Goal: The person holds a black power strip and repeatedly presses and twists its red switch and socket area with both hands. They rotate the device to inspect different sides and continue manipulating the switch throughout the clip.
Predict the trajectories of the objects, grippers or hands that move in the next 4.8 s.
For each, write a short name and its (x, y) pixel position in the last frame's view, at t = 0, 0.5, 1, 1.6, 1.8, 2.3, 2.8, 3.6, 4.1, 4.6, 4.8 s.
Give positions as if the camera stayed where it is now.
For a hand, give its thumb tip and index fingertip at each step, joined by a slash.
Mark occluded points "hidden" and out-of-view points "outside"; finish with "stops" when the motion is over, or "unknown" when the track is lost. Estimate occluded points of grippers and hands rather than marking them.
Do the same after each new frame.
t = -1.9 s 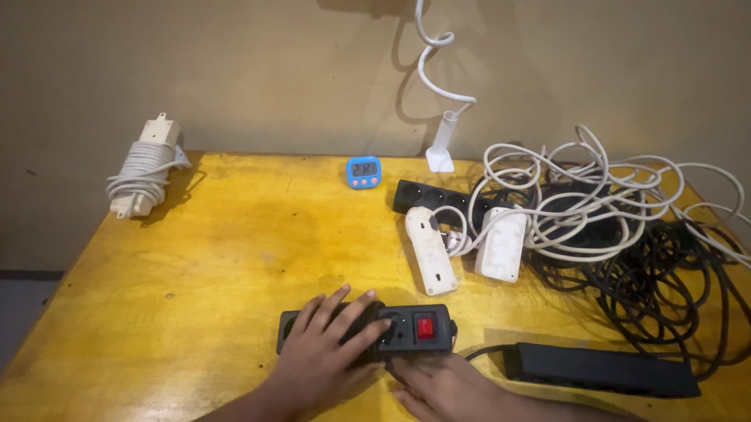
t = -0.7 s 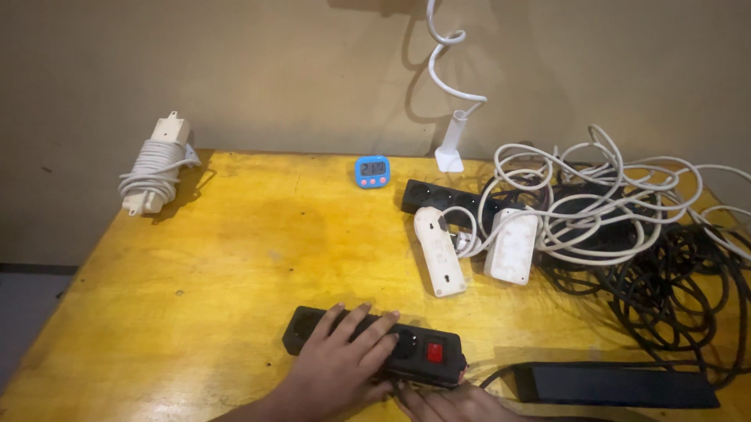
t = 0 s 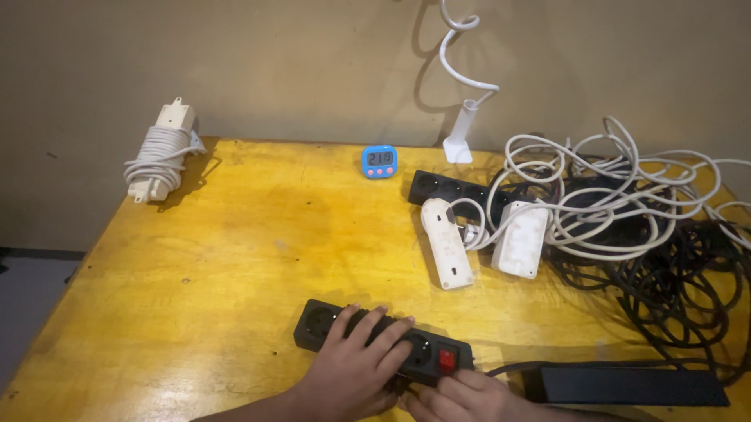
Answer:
black power strip with red switch: (383, 345) (378, 345) (375, 346) (378, 357) (378, 357) (378, 352) (379, 352) (379, 352) (376, 357) stops
left hand: (398, 388)/(405, 343) (395, 393)/(404, 350) (398, 391)/(402, 355) (386, 399)/(404, 368) (382, 397)/(400, 370) (388, 394)/(398, 369) (387, 391)/(402, 372) (395, 384)/(395, 369) (396, 383)/(395, 365) (396, 386)/(409, 346) (384, 420)/(407, 350)
right hand: (424, 399)/(410, 395) (427, 390)/(414, 374) (431, 378)/(419, 366) (427, 364)/(423, 353) (422, 357)/(420, 347) (420, 353)/(415, 342) (420, 352)/(420, 343) (419, 349)/(420, 340) (419, 350)/(418, 342) (420, 353)/(409, 338) (420, 355)/(408, 337)

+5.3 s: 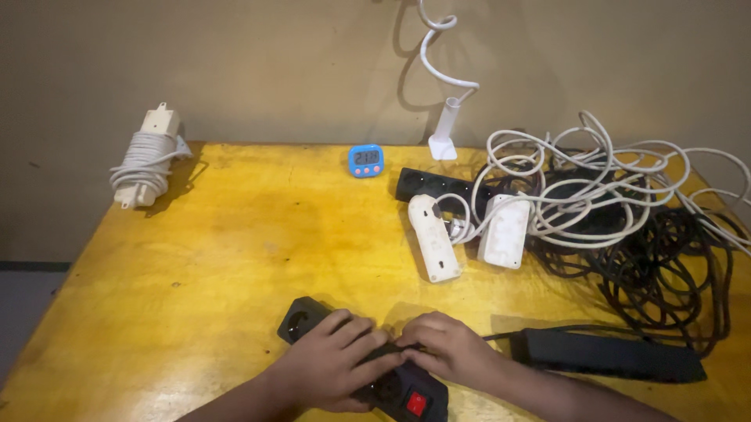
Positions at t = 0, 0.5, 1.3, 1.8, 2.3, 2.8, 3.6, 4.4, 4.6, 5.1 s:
black power strip with red switch: (363, 360) (364, 355) (339, 312) (342, 317) (343, 314) (355, 341) (366, 354) stops
left hand: (369, 399)/(399, 353) (379, 387)/(393, 344) (365, 332)/(360, 284) (349, 348)/(370, 288) (352, 351)/(361, 278) (370, 381)/(369, 305) (387, 397)/(391, 337) (393, 395)/(391, 348) (387, 398)/(390, 356) (388, 387)/(401, 355)
right hand: (408, 357)/(404, 343) (411, 359)/(396, 324) (399, 373)/(395, 340) (405, 375)/(394, 346) (403, 370)/(394, 339) (406, 398)/(395, 375) (418, 391)/(406, 393) (409, 376)/(408, 361) (419, 370)/(409, 362) (413, 360)/(409, 347)

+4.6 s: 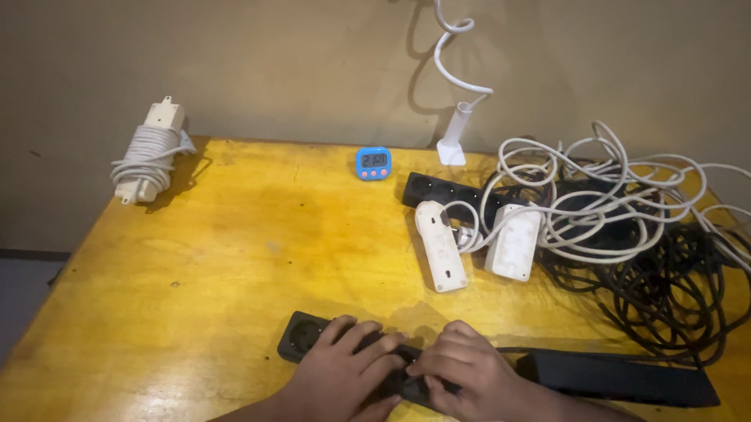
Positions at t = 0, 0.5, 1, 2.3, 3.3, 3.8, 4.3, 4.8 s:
left hand: (391, 406)/(395, 362) (393, 394)/(407, 362) (390, 397)/(401, 375) (392, 398)/(396, 374) (351, 415)/(400, 383) (353, 402)/(394, 378) (371, 395)/(401, 373) (381, 382)/(401, 362)
right hand: (424, 378)/(415, 369) (418, 367)/(413, 354) (414, 363)/(412, 351) (417, 361)/(415, 349) (424, 369)/(412, 352) (420, 362)/(408, 346) (419, 353)/(409, 337) (422, 368)/(413, 319)

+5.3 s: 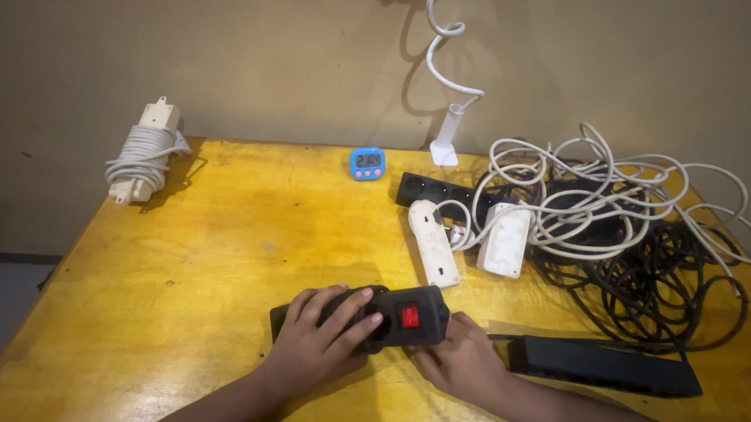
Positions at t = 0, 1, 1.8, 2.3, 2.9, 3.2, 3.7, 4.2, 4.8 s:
black power strip with red switch: (360, 321) (362, 330) (362, 341) (362, 341) (361, 340) (361, 339) (363, 340) (364, 342) (360, 347)
left hand: (364, 357)/(377, 317) (364, 360)/(390, 318) (368, 371)/(392, 321) (370, 375)/(394, 323) (371, 371)/(393, 322) (380, 374)/(394, 324) (373, 390)/(399, 334) (384, 386)/(396, 343) (379, 396)/(387, 354)
right hand: (416, 352)/(412, 339) (404, 383)/(406, 358) (404, 388)/(407, 367) (405, 384)/(408, 366) (404, 381)/(405, 365) (412, 385)/(402, 367) (418, 383)/(405, 369) (415, 402)/(396, 392) (415, 379)/(408, 373)

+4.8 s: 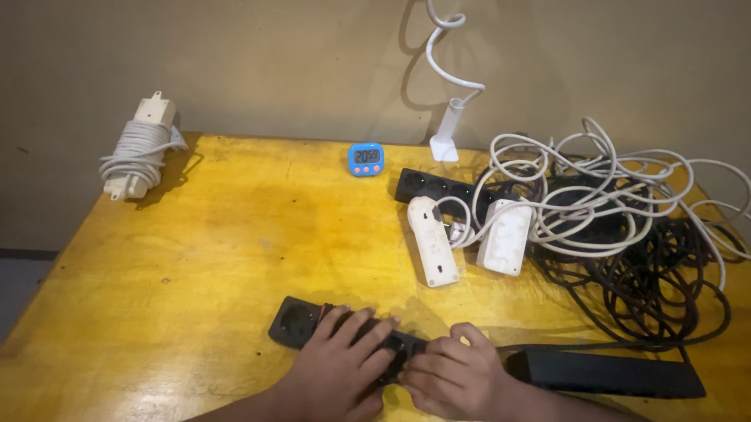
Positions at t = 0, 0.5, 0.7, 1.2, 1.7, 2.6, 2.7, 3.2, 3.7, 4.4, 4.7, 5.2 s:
left hand: (378, 395)/(386, 353) (379, 400)/(383, 363) (374, 401)/(405, 365) (370, 406)/(405, 375) (375, 390)/(404, 351) (346, 406)/(396, 367) (350, 406)/(391, 367) (362, 404)/(384, 365) (362, 405)/(380, 360) (378, 409)/(385, 364) (380, 408)/(389, 365) (381, 408)/(396, 360)
right hand: (414, 379)/(407, 373) (428, 379)/(414, 373) (417, 365)/(414, 360) (406, 357)/(412, 342) (408, 355)/(410, 344) (409, 358)/(409, 348) (409, 359)/(409, 348) (408, 359)/(406, 349) (407, 357)/(407, 345) (414, 384)/(407, 340) (416, 378)/(412, 344) (416, 377)/(416, 350)

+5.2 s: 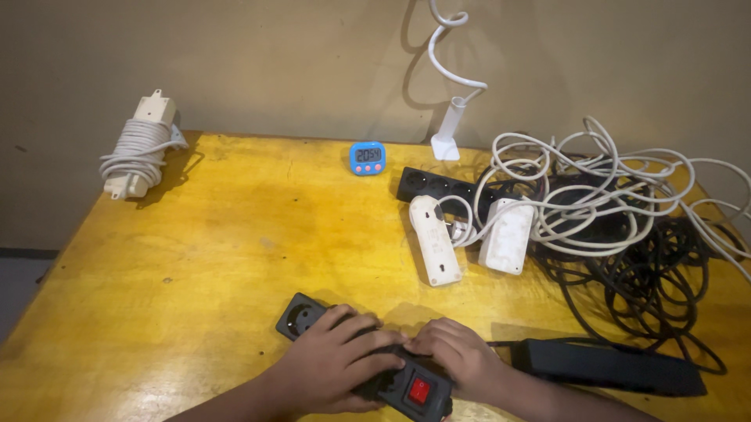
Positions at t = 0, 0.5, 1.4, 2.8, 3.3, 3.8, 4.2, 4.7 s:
black power strip with red switch: (365, 355) (356, 366) stops
left hand: (381, 406)/(396, 358) (355, 412)/(390, 362) (352, 414)/(393, 368) (350, 416)/(394, 368) (353, 416)/(394, 369) (357, 421)/(393, 369) (357, 421)/(395, 369) (350, 412)/(393, 341)
right hand: (417, 375)/(416, 348) (410, 371)/(402, 350) (412, 366)/(402, 355) (405, 371)/(399, 356) (410, 370)/(398, 356) (408, 372)/(398, 357) (414, 366)/(398, 356) (413, 369)/(401, 348)

